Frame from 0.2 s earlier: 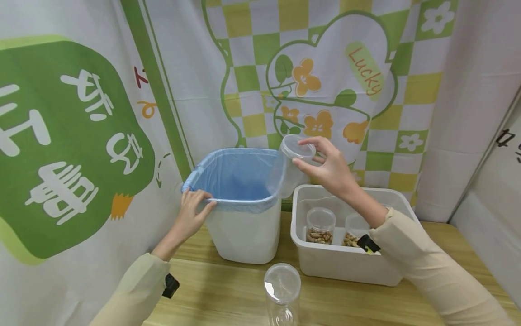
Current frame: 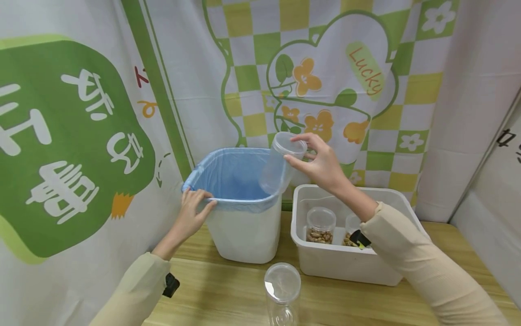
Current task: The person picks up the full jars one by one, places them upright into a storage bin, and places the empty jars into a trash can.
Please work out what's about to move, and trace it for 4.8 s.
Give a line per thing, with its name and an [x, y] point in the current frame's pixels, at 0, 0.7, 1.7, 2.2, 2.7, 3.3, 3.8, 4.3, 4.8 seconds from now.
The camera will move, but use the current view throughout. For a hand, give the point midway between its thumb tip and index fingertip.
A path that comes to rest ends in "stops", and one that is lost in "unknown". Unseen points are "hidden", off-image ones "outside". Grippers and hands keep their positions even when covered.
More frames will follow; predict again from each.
short empty clear plastic jar: [282, 164] [263, 165] hidden hidden hidden hidden hidden hidden hidden
right hand: [281, 150] [256, 152] [261, 175] [270, 206] [277, 236] [280, 265] [281, 278] [278, 289] [277, 288]

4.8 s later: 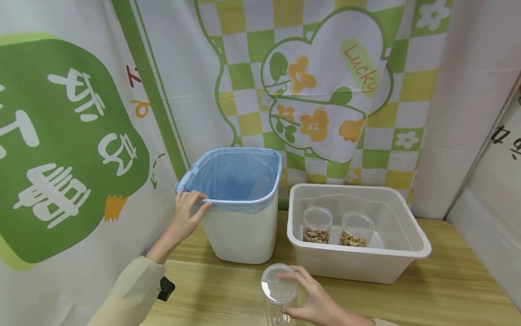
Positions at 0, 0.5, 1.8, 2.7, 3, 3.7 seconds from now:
tall empty clear plastic jar: [279, 302] [281, 290] [293, 228] [290, 182] [286, 166] hidden
right hand: [273, 290] [277, 274] [301, 207] [309, 155] [306, 141] unknown

